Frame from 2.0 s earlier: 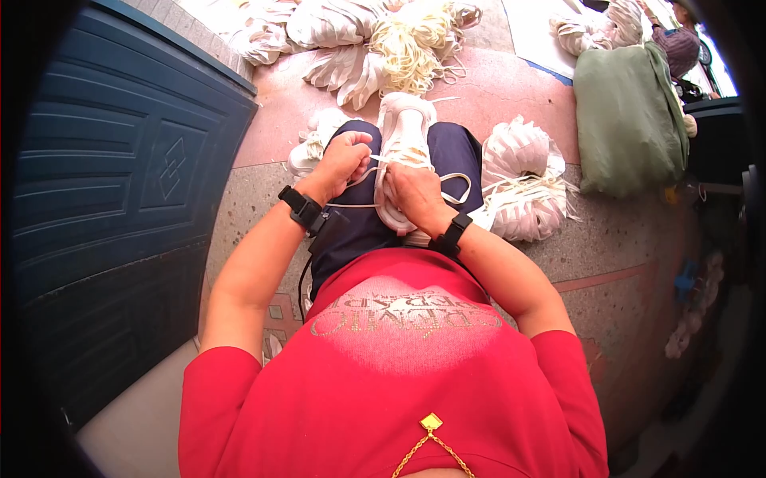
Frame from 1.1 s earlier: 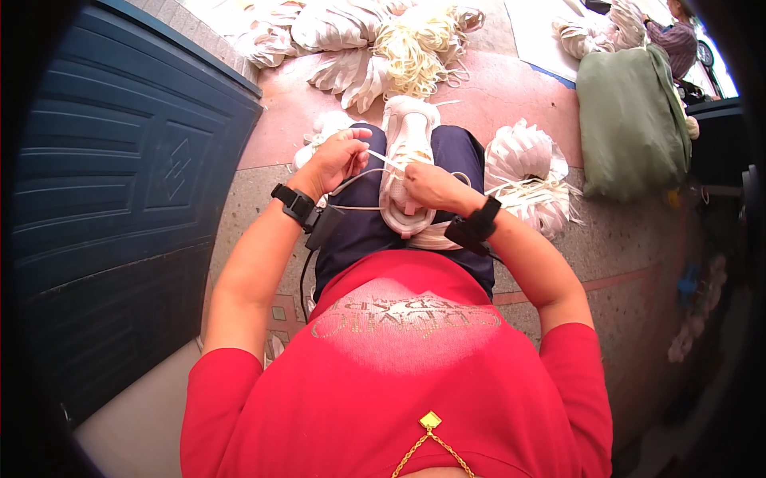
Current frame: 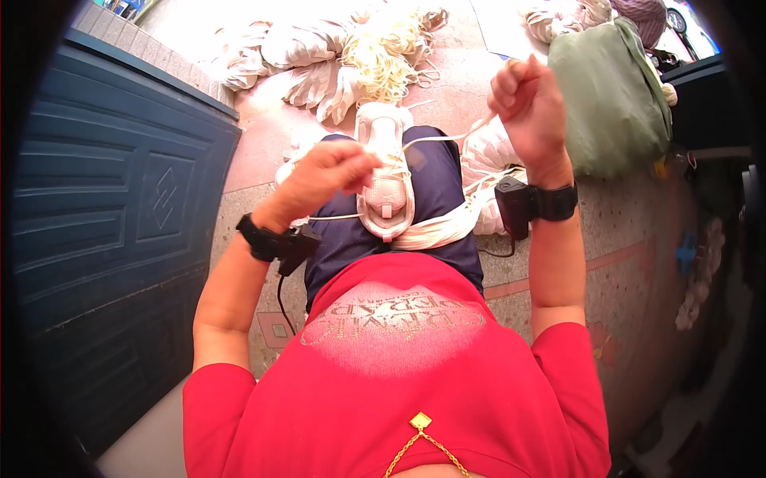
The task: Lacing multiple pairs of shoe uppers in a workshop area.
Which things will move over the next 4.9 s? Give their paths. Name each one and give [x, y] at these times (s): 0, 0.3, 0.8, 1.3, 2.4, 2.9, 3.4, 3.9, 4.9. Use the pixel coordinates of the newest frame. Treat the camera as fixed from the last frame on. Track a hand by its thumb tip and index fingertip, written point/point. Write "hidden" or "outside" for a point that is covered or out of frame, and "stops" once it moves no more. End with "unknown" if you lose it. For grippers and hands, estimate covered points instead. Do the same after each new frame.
pale pink shoe upper: [385, 171] [385, 171] [385, 171] [383, 173] [383, 166] [377, 163] [382, 160] [387, 165] [386, 146]
strung bundle of pale pink shoe uppers: [296, 161] [296, 161] [296, 161] [296, 161] [296, 161] [296, 161] [296, 161] [298, 164] [293, 103]
left hand: [364, 154]/[371, 168] [232, 105]/[245, 107] [345, 185]/[346, 189] [355, 187]/[353, 192] [378, 193]/[368, 190] [378, 198]/[376, 189] [335, 144]/[333, 149] [310, 204]/[314, 219] [235, 67]/[225, 75]
right hand: [525, 69]/[518, 83] [428, 190]/[423, 186] [422, 183]/[424, 186] [410, 193]/[409, 187] [419, 193]/[421, 183] [417, 191]/[417, 191] [413, 141]/[415, 137] [382, 170]/[407, 150] [400, 147]/[400, 129]

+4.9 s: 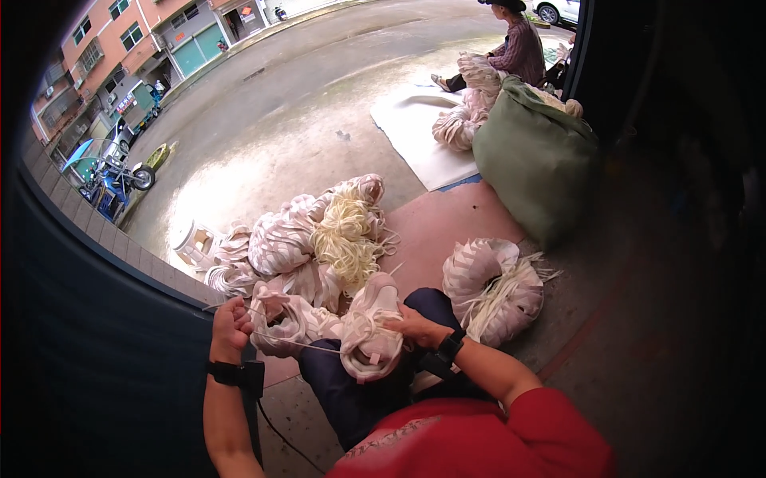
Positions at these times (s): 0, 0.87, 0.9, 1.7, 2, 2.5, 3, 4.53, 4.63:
strung bundle of pale pink shoe uppers: [291, 323] [312, 316] [315, 319] [306, 304] [300, 287] [271, 251] [268, 296] [300, 313] [303, 311]
left hand: [239, 297]/[234, 305] [115, 308]/[126, 319] [116, 308]/[127, 321] [81, 278]/[93, 295] [122, 246]/[132, 268] [135, 252]/[145, 269] [220, 339]/[216, 332] [318, 337]/[306, 324] [319, 341]/[308, 328]
right hand: [380, 325]/[378, 310] [405, 299]/[404, 293] [409, 305]/[408, 299] [391, 306]/[381, 290] [390, 214]/[383, 220] [358, 172]/[346, 181] [270, 191]/[267, 209] [302, 319]/[301, 320] [307, 320]/[307, 321]

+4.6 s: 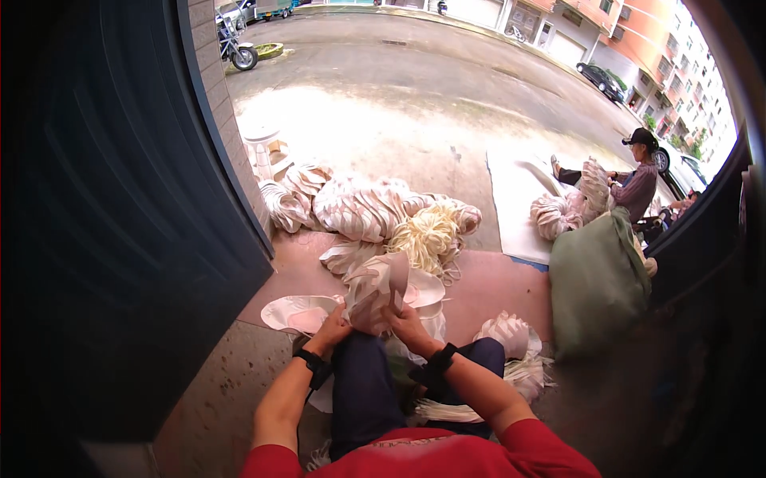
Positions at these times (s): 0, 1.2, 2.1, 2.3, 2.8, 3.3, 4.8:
strung bundle of pale pink shoe uppers: [373, 294] [359, 340] [316, 361] stops
pale pink shoe upper: hidden [423, 341] [438, 355] [429, 353] [427, 340] stops
left hand: [358, 326]/[350, 306] [329, 383]/[320, 382] [406, 360]/[391, 350] [401, 360]/[392, 357] [409, 368]/[405, 369] [407, 377]/[402, 376] [431, 413]/[431, 411]
right hand: [384, 308]/[379, 308] [440, 350]/[430, 350] [457, 349]/[448, 345] [457, 352]/[467, 341] [454, 354]/[457, 343] [441, 366]/[437, 353] [451, 408]/[449, 403]

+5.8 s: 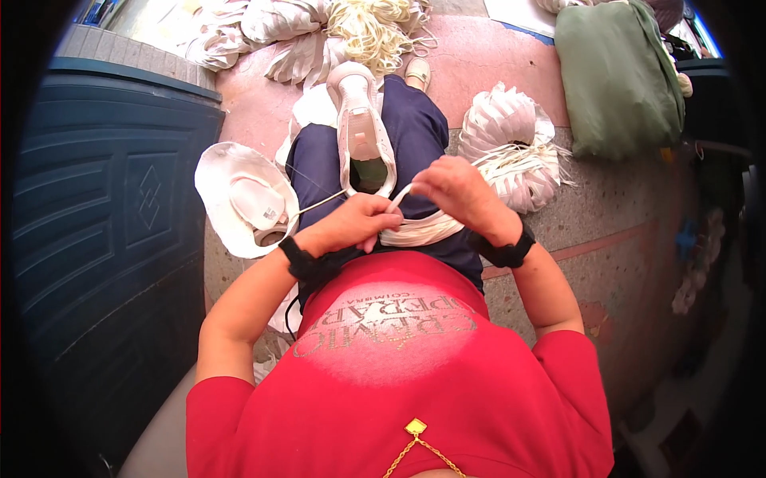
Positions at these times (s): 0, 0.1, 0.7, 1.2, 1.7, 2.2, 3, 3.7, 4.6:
cream shoelace: [400, 198] [399, 184] [408, 191] [369, 136] [387, 136] [377, 111] [366, 110] [360, 110] [251, 107]
left hand: [397, 220]/[395, 226] [381, 212]/[382, 222] [374, 210]/[379, 219] [350, 126]/[341, 115] [359, 117]/[348, 112] [359, 113]/[349, 112] [355, 113]/[346, 112] [354, 114]/[345, 112] [106, 147]/[111, 143]
right hand: [419, 190]/[425, 188] [432, 171]/[438, 170] [471, 152]/[475, 146] [383, 113]/[389, 130] [403, 152]/[404, 129] [389, 116]/[391, 122] [381, 110]/[386, 116] [370, 108]/[372, 110] [390, 129]/[402, 114]

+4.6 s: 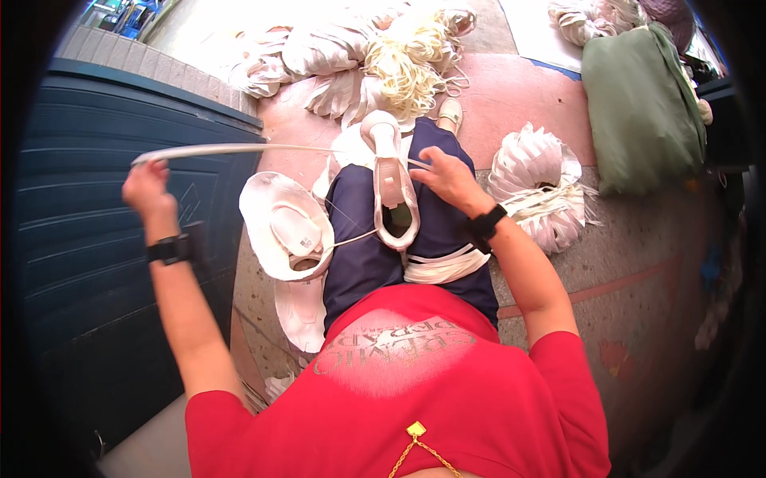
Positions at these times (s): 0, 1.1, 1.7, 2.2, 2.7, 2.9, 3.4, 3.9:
cream shoelace: [287, 147] [400, 161] [390, 156] [388, 157] [386, 158] [388, 158] [390, 157] [395, 156]
left hand: [147, 167]/[152, 164] [366, 172]/[366, 172] [362, 166]/[362, 165] [361, 163]/[361, 164] [365, 165]/[366, 166] [364, 166]/[365, 163] [370, 164]/[371, 166] [374, 164]/[375, 162]
right hand: [416, 173]/[427, 158] [442, 168]/[437, 170] [409, 151]/[414, 157] [404, 149]/[409, 154] stops

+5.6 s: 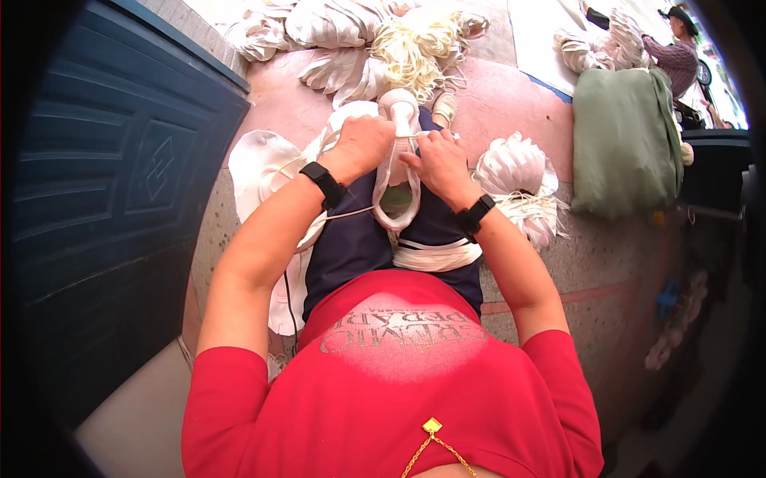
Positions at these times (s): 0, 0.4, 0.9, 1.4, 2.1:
cream shoelace: [407, 136] [416, 147] [415, 143] [413, 137] [394, 173]
left hand: [382, 138]/[383, 136] [415, 151]/[409, 144] [413, 152]/[404, 145] [403, 148]/[397, 145] [387, 214]/[377, 219]
right hand: [410, 152]/[424, 145] [423, 148]/[423, 148] [425, 148]/[421, 147] [424, 147]/[421, 143] [412, 213]/[401, 208]

